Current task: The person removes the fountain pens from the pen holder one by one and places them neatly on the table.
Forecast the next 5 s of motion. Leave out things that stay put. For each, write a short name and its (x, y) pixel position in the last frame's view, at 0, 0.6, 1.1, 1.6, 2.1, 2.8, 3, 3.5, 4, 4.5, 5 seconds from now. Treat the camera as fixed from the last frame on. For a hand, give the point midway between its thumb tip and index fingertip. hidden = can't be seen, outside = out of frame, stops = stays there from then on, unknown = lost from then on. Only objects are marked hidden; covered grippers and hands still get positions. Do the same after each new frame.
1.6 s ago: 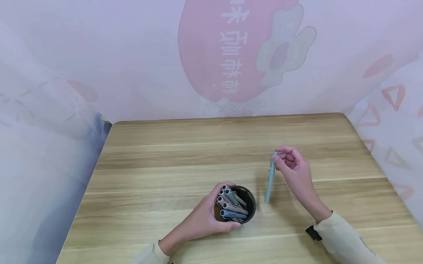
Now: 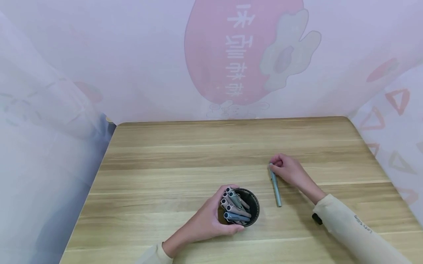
right hand: (261, 164) (266, 162) (263, 165) (264, 163) (254, 174) (246, 189) (243, 193) (235, 198) (233, 197) (230, 195) (229, 198)

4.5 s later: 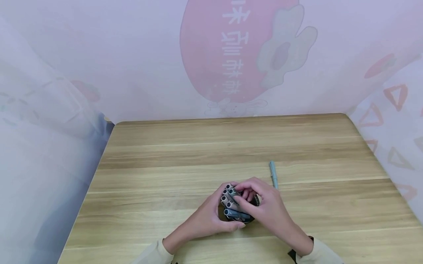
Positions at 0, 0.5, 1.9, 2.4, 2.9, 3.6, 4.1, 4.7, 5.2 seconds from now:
green fountain pen: (236, 195) (236, 196) (253, 199) (251, 200) (257, 193) (270, 181) (278, 179) (287, 177) (290, 176)
right hand: (227, 193) (226, 196) (241, 191) (245, 190) (250, 180) (266, 164) (273, 159) (280, 156) (281, 155)

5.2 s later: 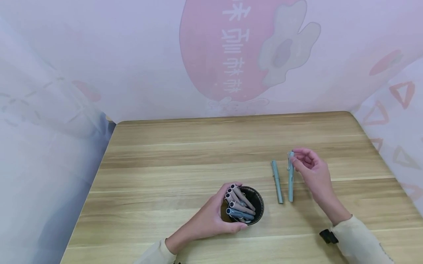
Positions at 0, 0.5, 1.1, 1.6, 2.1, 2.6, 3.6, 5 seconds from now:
right hand: (283, 155) (278, 159) (276, 162) (278, 160) (278, 161) (261, 177) (240, 201) (227, 200)

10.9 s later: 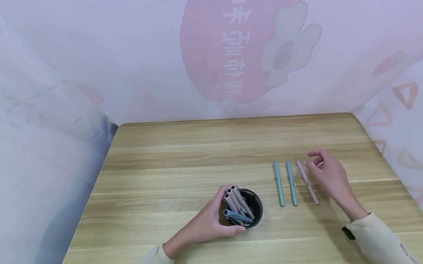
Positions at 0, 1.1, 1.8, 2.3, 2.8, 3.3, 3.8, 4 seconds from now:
right hand: (299, 158) (274, 173) (255, 185) (243, 199) (233, 207) (229, 211) (223, 214) (224, 215)

